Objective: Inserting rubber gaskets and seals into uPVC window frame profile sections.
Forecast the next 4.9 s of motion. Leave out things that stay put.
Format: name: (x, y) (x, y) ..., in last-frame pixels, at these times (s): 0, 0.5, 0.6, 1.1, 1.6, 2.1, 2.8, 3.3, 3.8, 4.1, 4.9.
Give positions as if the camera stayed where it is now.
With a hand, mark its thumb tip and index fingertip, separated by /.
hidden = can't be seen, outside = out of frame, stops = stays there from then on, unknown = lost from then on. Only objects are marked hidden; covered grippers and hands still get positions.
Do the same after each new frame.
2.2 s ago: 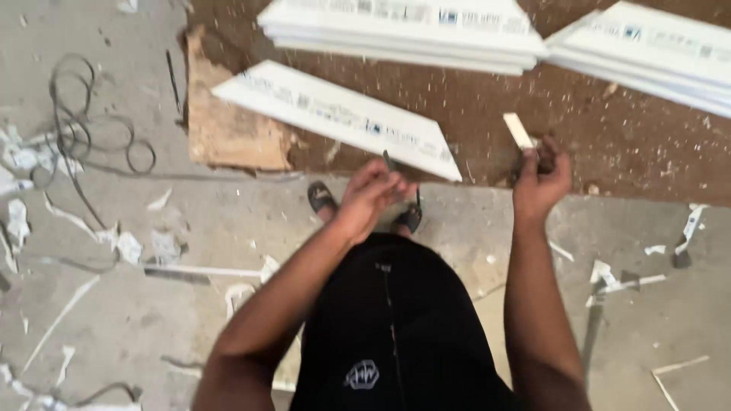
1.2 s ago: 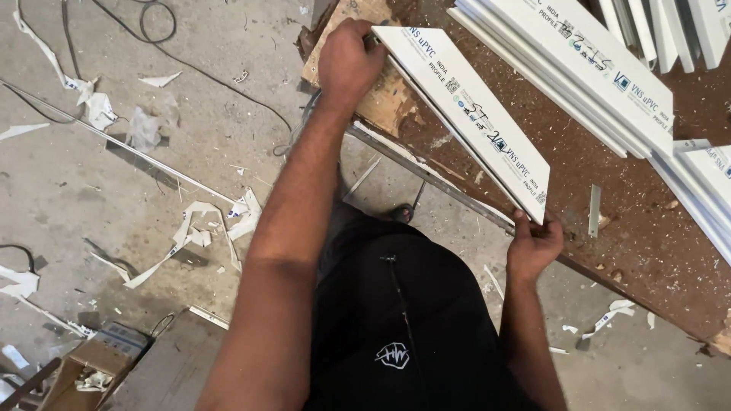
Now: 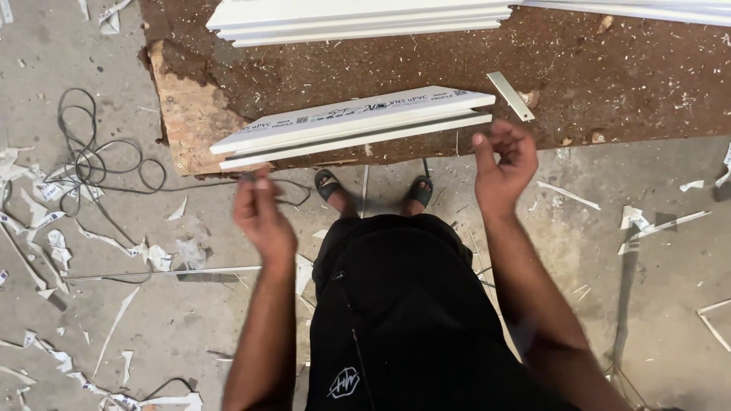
white mitred uPVC profile: (354, 126) (354, 126) (352, 148) (356, 144) (371, 143) (361, 143) (353, 123) (350, 145) (327, 165) (322, 169) (295, 179)
grey rubber gasket strip: (254, 176) (450, 164) (478, 155) (482, 126) (476, 124) (473, 127) (512, 130) (513, 143) (490, 157) (481, 165) (459, 204)
left hand: (269, 180)/(277, 174) (440, 174)/(436, 140) (424, 151)/(415, 114) (405, 140)/(403, 121) (458, 135)/(453, 115) (460, 133)/(448, 120) (478, 122)/(478, 112) (399, 133)/(390, 127) (292, 160)/(297, 138) (281, 156)/(286, 140) (359, 183)/(339, 148)
right hand: (474, 140)/(489, 130) (454, 176)/(460, 165) (486, 162)/(491, 151) (510, 129)/(510, 123) (499, 125)/(499, 118) (479, 125)/(483, 116) (476, 142)/(498, 116) (493, 161)/(513, 128) (479, 166)/(501, 142) (466, 167)/(487, 143) (423, 163)/(422, 153)

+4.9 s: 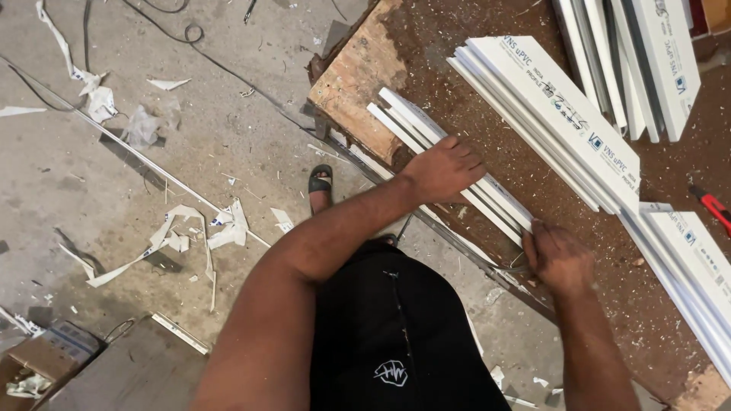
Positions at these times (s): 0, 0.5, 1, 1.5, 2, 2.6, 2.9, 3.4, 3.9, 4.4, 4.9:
white mitred uPVC profile: (455, 169) (451, 162) (452, 157) (446, 146) (458, 145) (418, 130) (472, 163) (480, 159) stops
flat metal cutter blade: (585, 228) (585, 228) (585, 228) (585, 228) (585, 228) (552, 205) (551, 207) (550, 244) (524, 245) (532, 253) (531, 247)
grey rubber gasket strip: (508, 269) (516, 263) (519, 268) hidden hidden (491, 217) (491, 217) (519, 226) (518, 226) (521, 231) (521, 235)
left hand: (464, 203)/(476, 167) (466, 207)/(474, 166) (469, 205)/(481, 160) (460, 196)/(470, 152) (430, 167)/(460, 135) (436, 165)/(459, 118) (500, 228)/(526, 196) (533, 235)/(538, 224) (532, 232)/(538, 222) (533, 235)/(542, 226) (530, 237)/(545, 229)
right hand: (526, 228)/(534, 222) (507, 213)/(529, 224) (505, 206)/(526, 214) (495, 198)/(516, 205) (512, 199)/(529, 199) (534, 221)/(552, 219) (533, 219)/(547, 219) (528, 254)/(534, 257) (509, 255)/(515, 252) (511, 252)/(518, 247) (508, 247)/(517, 240)

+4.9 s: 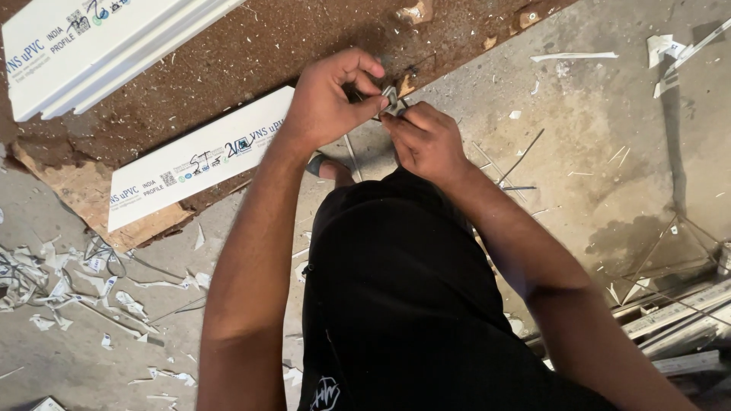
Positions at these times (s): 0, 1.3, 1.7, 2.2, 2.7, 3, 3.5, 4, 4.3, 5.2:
flat metal cutter blade: (388, 113) (369, 124) (381, 119) (387, 129) (376, 117) (376, 117) (376, 118) (406, 135) (393, 119) (365, 108)
grey rubber gasket strip: (391, 97) (381, 94) (382, 94) (387, 95) (383, 92) (383, 91) (380, 93) (376, 92) (379, 86) (376, 80)
left hand: (384, 100)/(378, 76) (375, 97)/(374, 79) (377, 101)/(376, 83) (381, 100)/(378, 84) (377, 97)/(375, 77) (377, 99)/(376, 79) (375, 99)/(372, 76) (371, 88)/(367, 76) (374, 84)/(370, 66) (369, 68)/(358, 51)
right hand: (390, 129)/(382, 118) (391, 136)/(387, 124) (387, 129)/(384, 122) (402, 132)/(394, 119) (401, 123)/(391, 111) (382, 120)/(374, 110) (409, 125)/(398, 112) (429, 136)/(421, 128) (423, 130)/(423, 125) (413, 112)/(398, 101)

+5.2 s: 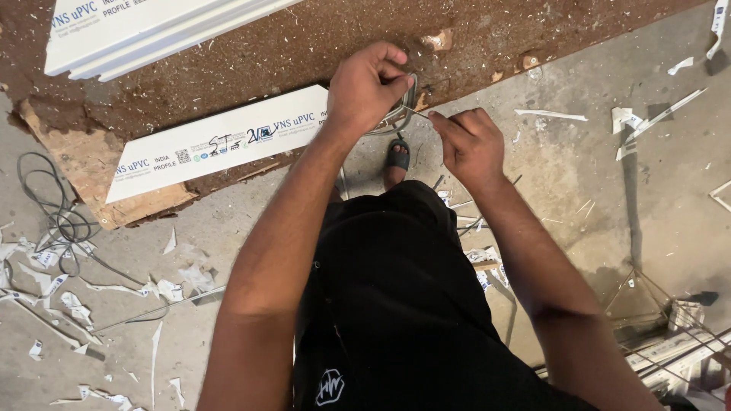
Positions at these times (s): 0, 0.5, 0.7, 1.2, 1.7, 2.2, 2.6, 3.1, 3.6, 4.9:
white mitred uPVC profile: (249, 138) (249, 138) (249, 138) (249, 138) (249, 138) (249, 138) (261, 146) (267, 142) (270, 142) (275, 140)
flat metal cutter blade: (419, 113) (439, 98) (447, 92) (466, 76) (478, 75) stops
grey rubber gasket strip: (410, 94) (414, 87) (412, 86) (410, 85) (419, 118) (427, 144) (440, 129) (446, 120) (454, 109) (438, 128)
left hand: (410, 81)/(401, 64) (409, 90)/(405, 69) (411, 90)/(405, 71) (400, 69)/(399, 63) (416, 115)/(413, 108) (240, 175)/(176, 164) (178, 204)/(116, 209) (153, 205)/(124, 201) (136, 195)/(139, 200) (147, 190)/(139, 193)
right hand: (442, 128)/(432, 115) (419, 118)/(403, 103) (409, 115)/(399, 109) (480, 94)/(478, 88) (421, 113)/(418, 83) (423, 138)/(418, 125) (424, 127)/(421, 112) (431, 122)/(425, 114) (429, 118)/(424, 113) (407, 137)/(406, 128)

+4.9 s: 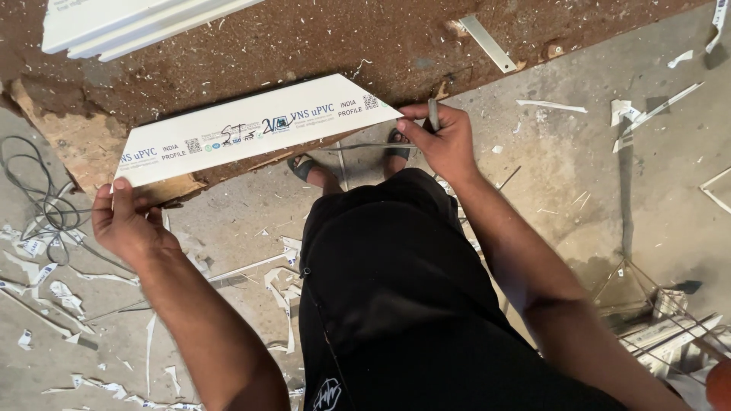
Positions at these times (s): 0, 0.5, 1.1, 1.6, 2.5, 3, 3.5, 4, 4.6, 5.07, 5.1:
white mitred uPVC profile: (260, 127) (243, 121) (247, 126) (241, 119) (170, 128) outside outside outside hidden hidden hidden
white mitred uPVC profile: outside outside outside outside outside outside outside (272, 129) (302, 145) (284, 148) (282, 148)
grey rubber gasket strip: (433, 114) (435, 107) (426, 102) (422, 66) (435, 80) (447, 85) (424, 81) (444, 88) (446, 132) (431, 135) (431, 135)
left hand: (119, 181)/(110, 185) (120, 162)/(112, 164) (141, 158)/(134, 157) (137, 156)/(104, 148) (172, 142)/(161, 104) outside (250, 48)/outside (273, 154)/(214, 105) (336, 177)/(304, 144) (376, 191)/(364, 165) (376, 189)/(365, 164)
right hand: (401, 124)/(400, 115) (404, 121)/(403, 112) (413, 116)/(415, 109) (413, 76)/(412, 72) (445, 75)/(423, 73) (449, 92)/(433, 92) (432, 81)/(415, 88) (441, 95)/(428, 88) (459, 135)/(456, 127) (442, 133)/(435, 129) (442, 133)/(436, 129)

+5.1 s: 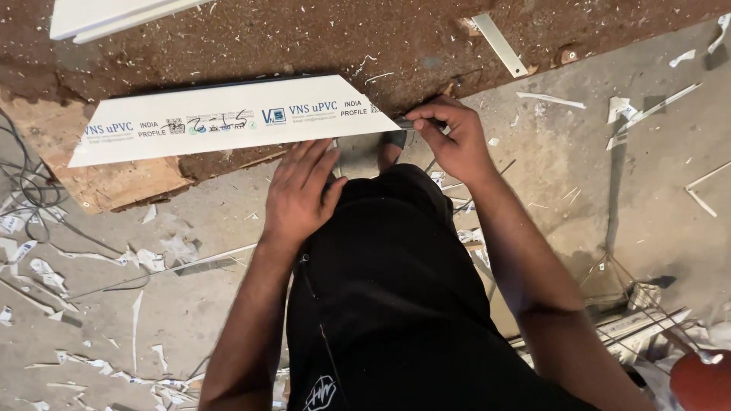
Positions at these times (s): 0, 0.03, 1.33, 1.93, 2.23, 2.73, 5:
white mitred uPVC profile: (238, 120) (236, 120) (205, 114) (226, 88) (218, 93) (199, 88) (191, 100)
grey rubber gasket strip: (405, 123) (405, 123) (431, 128) (374, 131) stops
left hand: (344, 176)/(333, 148) (344, 175)/(334, 147) (344, 174)/(356, 144) (340, 164)/(328, 115) (326, 159)/(318, 119) (314, 155)/(308, 119) (301, 161)/(303, 129)
right hand: (417, 123)/(410, 117) (416, 122)/(410, 117) (435, 140)/(437, 109) (466, 168)/(470, 124) (490, 206)/(495, 175) (542, 252)/(550, 225) unknown

